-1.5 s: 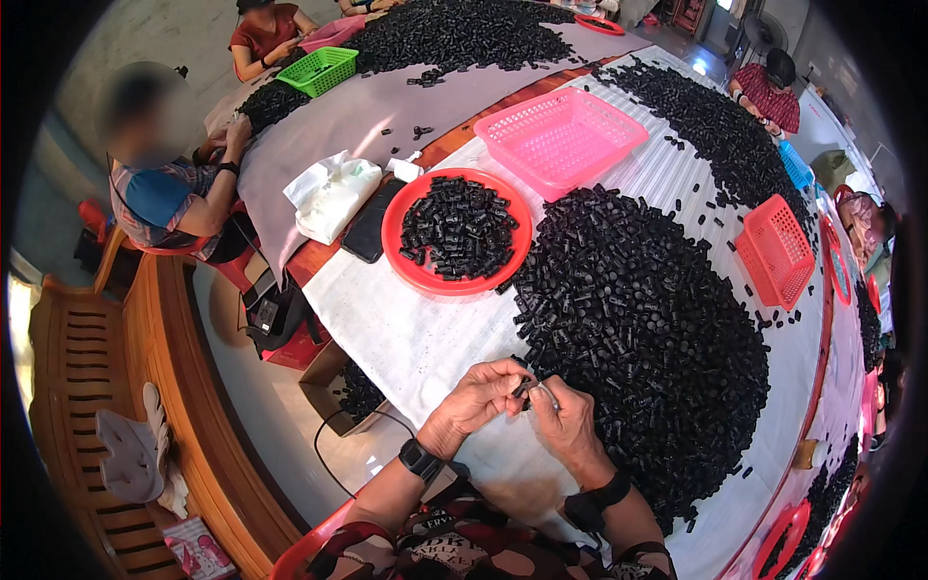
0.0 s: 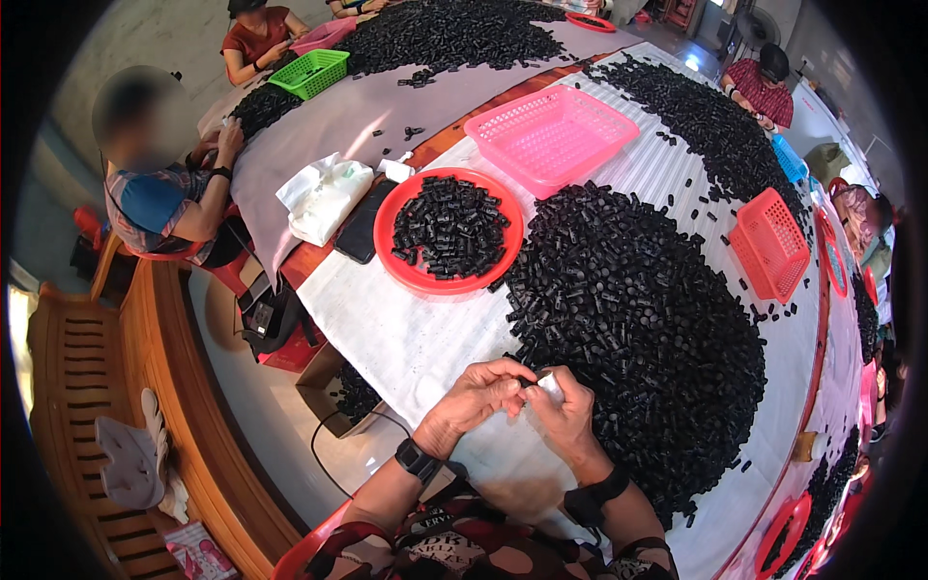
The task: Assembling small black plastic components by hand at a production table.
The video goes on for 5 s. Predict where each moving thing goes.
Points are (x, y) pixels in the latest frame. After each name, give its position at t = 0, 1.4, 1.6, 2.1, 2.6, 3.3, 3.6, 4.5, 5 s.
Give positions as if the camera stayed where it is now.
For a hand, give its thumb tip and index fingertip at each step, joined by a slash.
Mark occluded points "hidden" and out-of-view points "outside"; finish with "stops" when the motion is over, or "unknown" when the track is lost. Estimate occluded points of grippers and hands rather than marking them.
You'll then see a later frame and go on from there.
left hand: (515, 382)/(532, 378) (508, 370)/(523, 379) (508, 369)/(522, 379) (510, 372)/(519, 383) (510, 370)/(519, 382) (514, 370)/(521, 383) (507, 365)/(517, 381) (496, 331)/(499, 344) (515, 381)/(512, 371)

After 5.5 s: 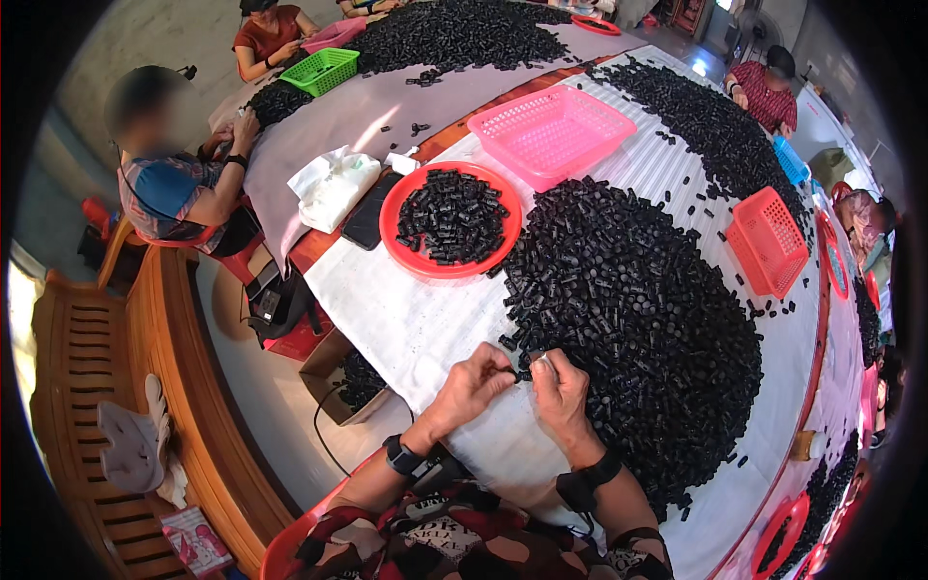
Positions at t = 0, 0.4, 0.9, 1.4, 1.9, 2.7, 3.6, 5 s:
left hand: (509, 374)/(507, 366) (496, 354)/(511, 346) (498, 357)/(515, 354) (500, 360)/(518, 356) stops

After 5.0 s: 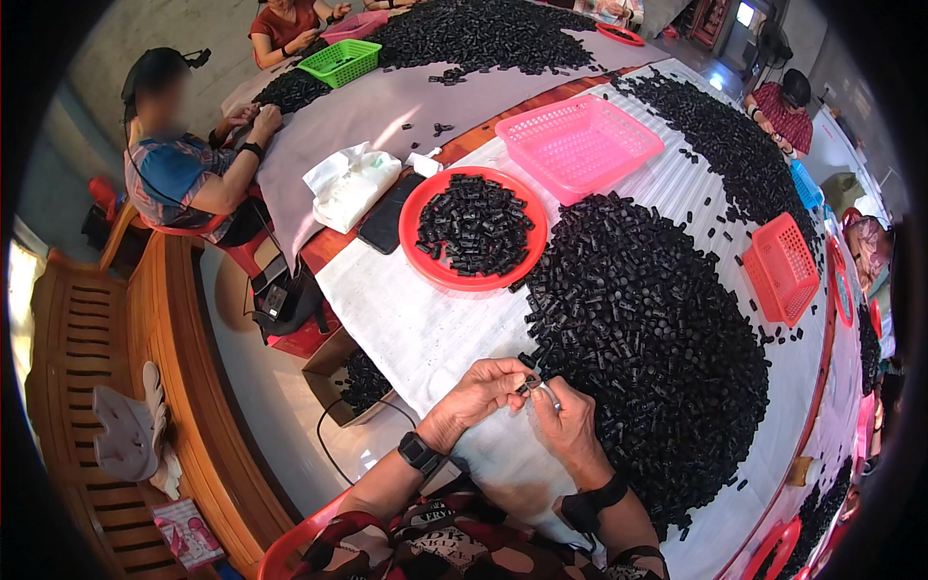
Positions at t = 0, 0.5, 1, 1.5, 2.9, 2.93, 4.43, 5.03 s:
small black plastic component: (526, 360) (526, 360) (526, 360) (529, 360) (531, 384) stops
left hand: (520, 376)/(534, 379) (522, 376)/(535, 382) (506, 336)/(515, 336) (521, 355)/(523, 343) (521, 376)/(537, 373) stops

